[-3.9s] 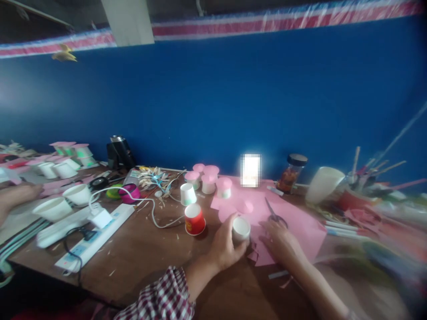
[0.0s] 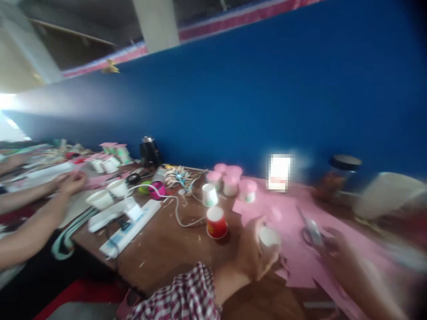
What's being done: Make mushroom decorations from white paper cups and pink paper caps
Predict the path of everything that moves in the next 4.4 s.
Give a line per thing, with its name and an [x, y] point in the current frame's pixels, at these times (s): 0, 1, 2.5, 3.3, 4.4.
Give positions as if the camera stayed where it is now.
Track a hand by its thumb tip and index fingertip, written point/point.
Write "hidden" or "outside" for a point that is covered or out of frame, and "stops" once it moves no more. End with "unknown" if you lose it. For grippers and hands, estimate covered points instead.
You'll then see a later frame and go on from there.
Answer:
pink paper cone cap: [273, 214] [273, 214] [285, 203] [279, 210] [282, 210]
left hand: [278, 249]/[264, 218] [247, 229]/[247, 220] [280, 207]/[280, 206] [286, 223]/[271, 198] [287, 229]/[269, 196]

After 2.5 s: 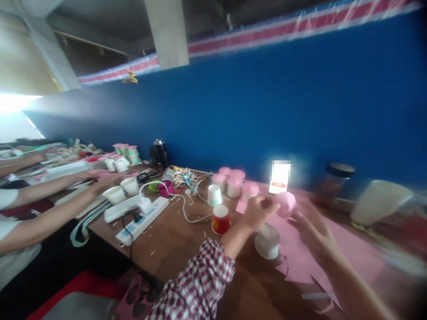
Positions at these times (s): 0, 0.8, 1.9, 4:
pink paper cone cap: [285, 204] [279, 211] [283, 211] [283, 211]
left hand: [279, 205]/[279, 204] [284, 219]/[271, 198] [286, 224]/[270, 197] [283, 226]/[272, 198]
right hand: [292, 213]/[292, 198] [285, 216]/[287, 203] [283, 215]/[286, 205] [280, 217]/[283, 207]

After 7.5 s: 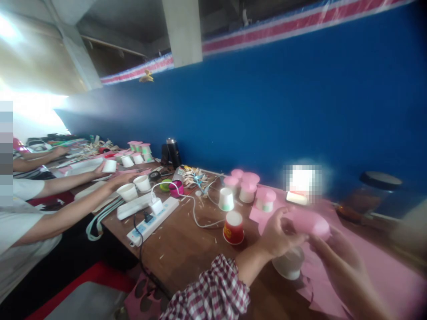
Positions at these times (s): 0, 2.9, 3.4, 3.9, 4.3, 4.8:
pink paper cone cap: [309, 222] [309, 223] [308, 223] [307, 224] [326, 226] [309, 238]
left hand: [312, 242]/[293, 208] [312, 239]/[294, 210] [312, 239]/[295, 211] [309, 236]/[294, 209] [290, 209]/[288, 207] [291, 251]/[279, 224]

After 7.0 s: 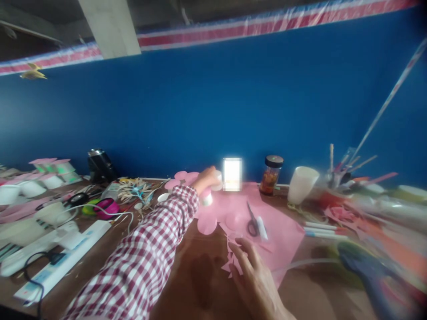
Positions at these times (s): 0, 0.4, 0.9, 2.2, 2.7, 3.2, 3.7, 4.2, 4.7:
white paper cup: [214, 180] [215, 185] [213, 183] [213, 183] [213, 183] [222, 183] [222, 240] [222, 249] [220, 250]
right hand: [239, 259]/[230, 242] [240, 259]/[231, 242] [242, 261]/[231, 244] [233, 188]/[235, 184] [212, 181]/[214, 176] [222, 188]/[224, 176] [234, 229]/[233, 215] unknown

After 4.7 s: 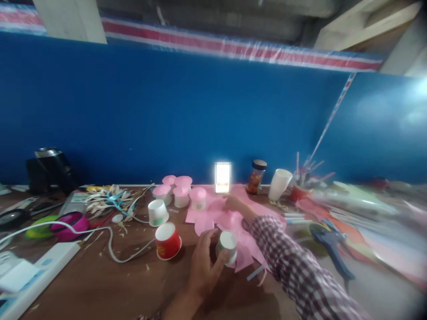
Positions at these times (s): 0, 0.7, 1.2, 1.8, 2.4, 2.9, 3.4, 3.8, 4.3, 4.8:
white paper cup: [227, 247] [224, 245] [226, 233] [222, 230] [223, 234] stops
blue hot glue gun: [331, 244] [331, 244] [342, 241] [285, 231] [269, 230] [267, 234] stops
left hand: [225, 251]/[219, 232] [228, 253]/[219, 233] [232, 237]/[223, 226] [227, 236]/[222, 225] [227, 238]/[223, 225] [229, 242]/[221, 226] stops
right hand: [222, 198]/[223, 193] [304, 247]/[306, 245] [345, 257]/[352, 251] [288, 243]/[289, 256] [278, 236]/[264, 249] [275, 241]/[262, 251] [272, 242]/[265, 256] [274, 245]/[273, 264] [273, 244]/[273, 263] [273, 246]/[277, 270]

